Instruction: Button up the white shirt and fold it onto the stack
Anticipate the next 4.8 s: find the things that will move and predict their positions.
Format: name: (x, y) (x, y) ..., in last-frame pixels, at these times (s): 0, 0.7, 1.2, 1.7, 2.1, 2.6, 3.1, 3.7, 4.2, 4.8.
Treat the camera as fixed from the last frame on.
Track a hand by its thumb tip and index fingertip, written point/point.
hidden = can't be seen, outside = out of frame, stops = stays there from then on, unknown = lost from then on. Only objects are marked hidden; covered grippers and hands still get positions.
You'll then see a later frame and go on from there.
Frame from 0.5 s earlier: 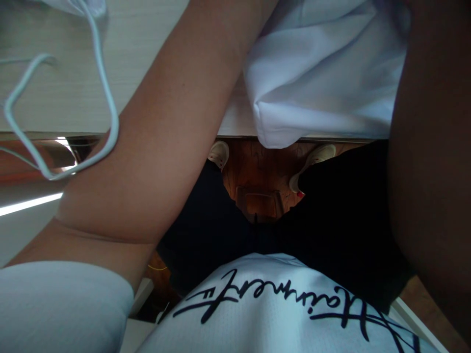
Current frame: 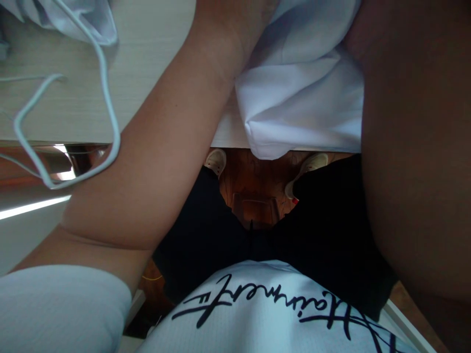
white long-sleeved shirt: hidden hidden hidden (321, 127) (305, 152) (293, 203) hidden (324, 189) (363, 235) hidden

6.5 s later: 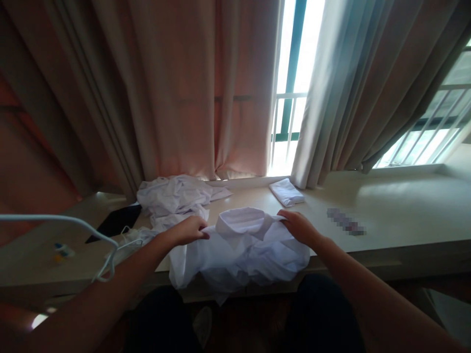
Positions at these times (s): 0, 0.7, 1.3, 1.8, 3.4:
white long-sleeved shirt: (239, 255) (243, 250) (242, 236) stops
left hand: (211, 236)/(206, 238) (189, 210)/(185, 209) (179, 189)/(179, 195) (187, 195)/(182, 201) (244, 220)/(244, 211)
right hand: (281, 221)/(279, 223) (298, 199)/(301, 201) (305, 178)/(304, 182) (303, 188)/(305, 192) (281, 202)/(284, 201)

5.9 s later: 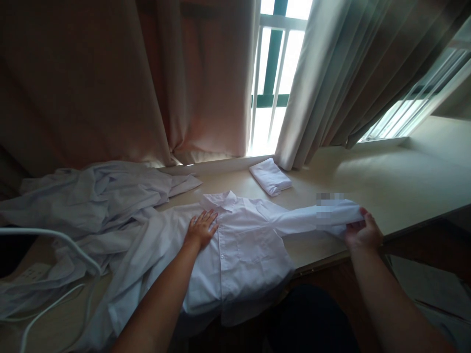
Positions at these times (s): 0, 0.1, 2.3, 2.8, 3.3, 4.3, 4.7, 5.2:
white long-sleeved shirt: (222, 255) (222, 256) (221, 257) (217, 259) (193, 276) (211, 260) (218, 255) (221, 252)
left hand: (217, 224)/(219, 214) (217, 225)/(219, 214) (218, 225)/(219, 214) (200, 216)/(206, 208) (146, 237)/(167, 225) (176, 227)/(168, 221) (175, 230)/(173, 230) (176, 240)/(177, 232)

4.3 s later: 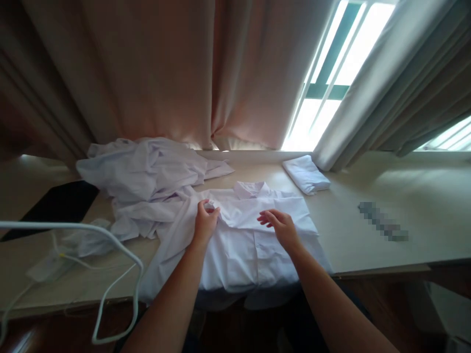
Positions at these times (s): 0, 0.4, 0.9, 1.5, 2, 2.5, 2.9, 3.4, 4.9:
white long-sleeved shirt: (250, 245) (250, 243) (254, 240) (260, 239) (257, 239) stops
left hand: (219, 208)/(209, 201) (215, 210)/(211, 210) (216, 219)/(215, 212) (221, 214)/(214, 212) (222, 215)/(213, 205) (221, 215)/(215, 203) (216, 216)/(217, 205) (237, 229)/(234, 214) (232, 225)/(230, 215)
right hand: (266, 211)/(260, 215) (298, 230)/(295, 233) (327, 228)/(323, 221) (334, 224)/(330, 223) (306, 220)/(301, 212) (301, 216)/(303, 205) (298, 216)/(302, 206) (283, 226)/(284, 210) (282, 228)/(283, 211)

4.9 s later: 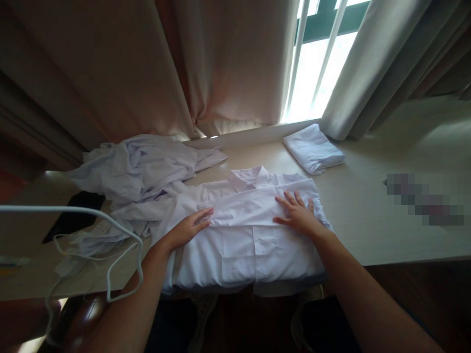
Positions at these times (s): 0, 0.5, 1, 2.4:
right hand: (275, 219)/(278, 199) (277, 219)/(278, 200) (276, 218)/(278, 200) (262, 209)/(256, 205)

